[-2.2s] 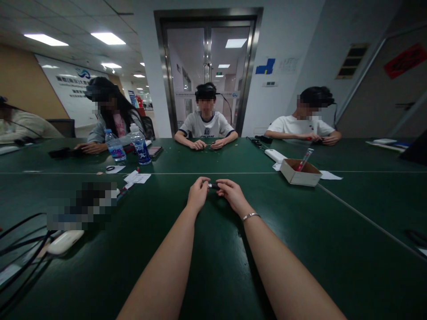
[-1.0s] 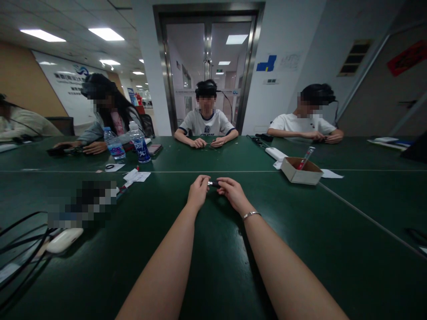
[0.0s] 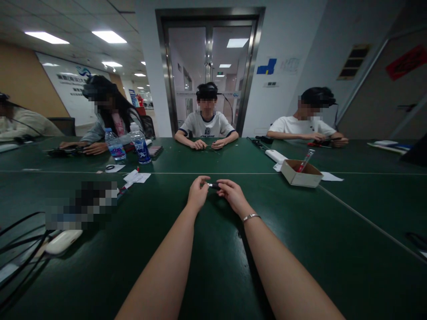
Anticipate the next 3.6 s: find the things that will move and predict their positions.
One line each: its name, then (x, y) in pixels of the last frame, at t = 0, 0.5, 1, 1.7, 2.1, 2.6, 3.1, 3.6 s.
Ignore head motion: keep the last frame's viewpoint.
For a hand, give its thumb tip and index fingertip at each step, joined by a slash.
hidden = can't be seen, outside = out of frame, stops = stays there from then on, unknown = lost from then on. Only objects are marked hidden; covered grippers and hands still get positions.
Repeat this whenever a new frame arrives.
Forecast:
left hand: (206, 184)/(209, 179) (207, 183)/(210, 180) (206, 183)/(210, 180) (206, 184)/(209, 178) (207, 182)/(210, 179) (207, 180)/(210, 182) (206, 180)/(209, 181) (214, 187)/(213, 186)
right hand: (217, 184)/(217, 182) (218, 184)/(217, 182) (218, 184)/(218, 182) (218, 184)/(218, 181) (218, 184)/(218, 182) (217, 185)/(217, 182) (217, 185)/(217, 182) (211, 196)/(212, 190)

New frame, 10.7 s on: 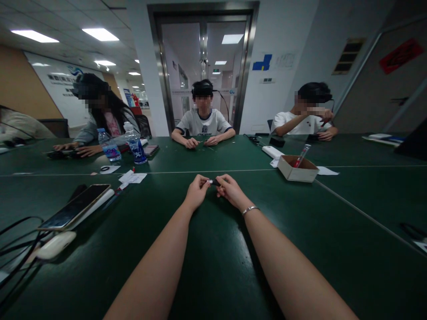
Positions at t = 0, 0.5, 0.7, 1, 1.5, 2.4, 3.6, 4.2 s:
left hand: (208, 182)/(208, 181) (207, 181)/(206, 185) (207, 179)/(205, 187) (206, 178)/(205, 187) (205, 176)/(205, 189) (204, 176)/(204, 188) (205, 177)/(205, 189) (209, 181)/(208, 179)
right hand: (216, 177)/(218, 180) (214, 179)/(217, 179) (214, 180)/(216, 179) (214, 181)/(215, 178) (213, 184)/(215, 179) (214, 187)/(216, 180) (214, 183)/(214, 178) (215, 179)/(216, 179)

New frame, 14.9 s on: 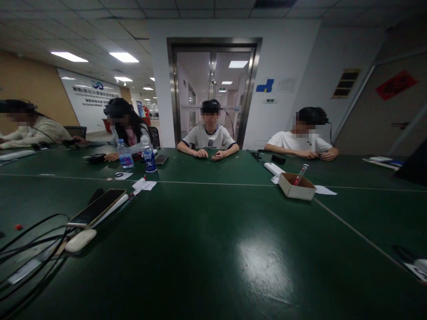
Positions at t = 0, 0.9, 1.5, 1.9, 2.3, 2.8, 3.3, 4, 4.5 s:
small black gadget with silver metal end: hidden (297, 248) (219, 196) (217, 197) (220, 195) (216, 196) stops

